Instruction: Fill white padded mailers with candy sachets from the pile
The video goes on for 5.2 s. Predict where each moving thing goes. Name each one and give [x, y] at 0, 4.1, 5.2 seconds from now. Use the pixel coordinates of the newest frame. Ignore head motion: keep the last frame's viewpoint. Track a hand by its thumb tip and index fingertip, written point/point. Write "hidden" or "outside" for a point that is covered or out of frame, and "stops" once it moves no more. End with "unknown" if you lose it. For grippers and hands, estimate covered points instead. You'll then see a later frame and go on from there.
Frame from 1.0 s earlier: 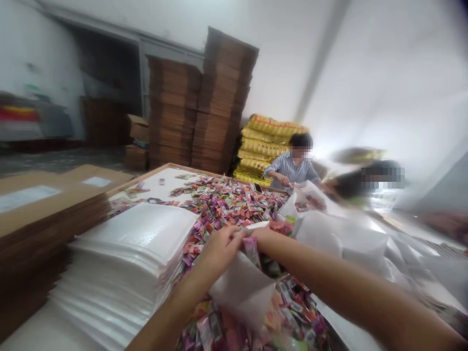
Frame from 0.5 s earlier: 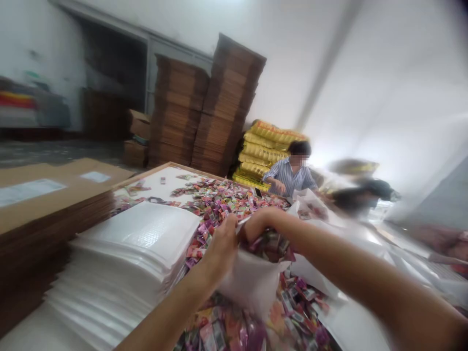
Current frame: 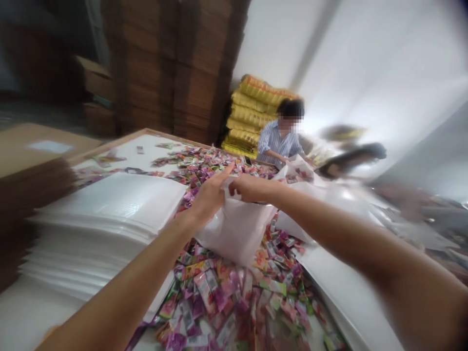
left hand: [220, 189]/[236, 167] [203, 260]/[206, 241] unknown
right hand: [245, 194]/[231, 196] [237, 257]/[228, 240] [239, 214]/[237, 205]

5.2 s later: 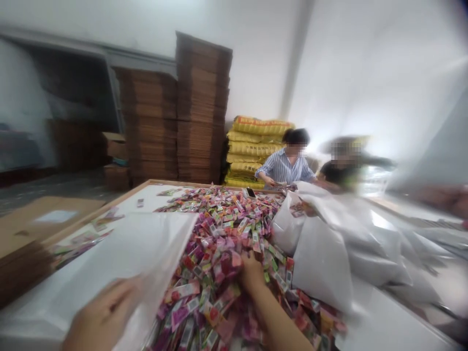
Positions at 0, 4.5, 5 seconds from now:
right hand: [245, 271]/[241, 258] outside [302, 306]/[308, 295]

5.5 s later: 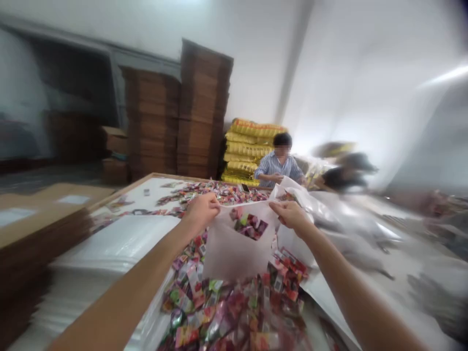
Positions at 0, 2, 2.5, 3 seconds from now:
white padded mailer: [240, 242] [224, 248] [226, 250] [230, 256]
left hand: [220, 209]/[220, 210] [211, 233]/[212, 215] [212, 231]/[220, 211] [219, 238]/[225, 215]
right hand: [267, 202]/[280, 217] [248, 232]/[246, 216] unknown

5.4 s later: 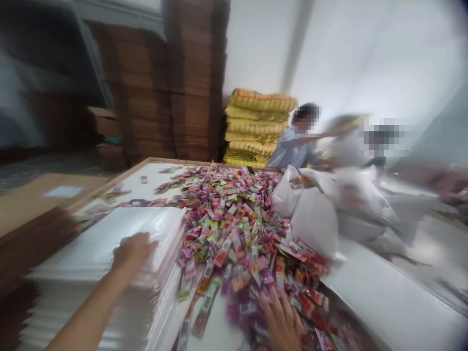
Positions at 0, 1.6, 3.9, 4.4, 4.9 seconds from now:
white padded mailer: [117, 239] [160, 336] [244, 244] [237, 320] [227, 320]
left hand: [156, 238]/[150, 242] [218, 304]/[221, 308] [240, 304]/[247, 293] [336, 342]/[333, 335] [207, 242]/[211, 243]
right hand: [268, 333]/[263, 294] [257, 307]/[253, 273] unknown

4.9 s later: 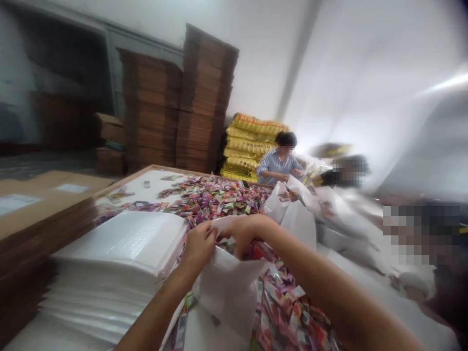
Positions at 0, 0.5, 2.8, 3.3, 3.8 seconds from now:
white padded mailer: [228, 283] [239, 269] [235, 289] [234, 283] [238, 276]
left hand: [215, 229]/[217, 231] [220, 229]/[228, 224] [243, 252]/[245, 236] [233, 246]/[236, 221] [231, 251]/[228, 226]
right hand: [233, 261]/[216, 247] [269, 220]/[262, 210] unknown

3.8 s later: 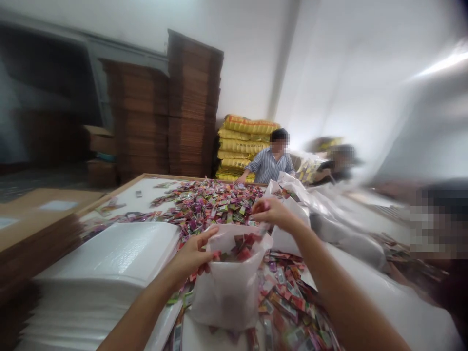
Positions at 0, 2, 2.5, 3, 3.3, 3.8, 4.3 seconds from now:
white padded mailer: [228, 281] [347, 169] hidden hidden hidden hidden hidden
white padded mailer: [110, 252] [110, 252] [110, 252] [110, 252] [126, 246] [118, 248] [132, 265]
right hand: [253, 220]/[253, 216] [344, 191]/[344, 191] unknown

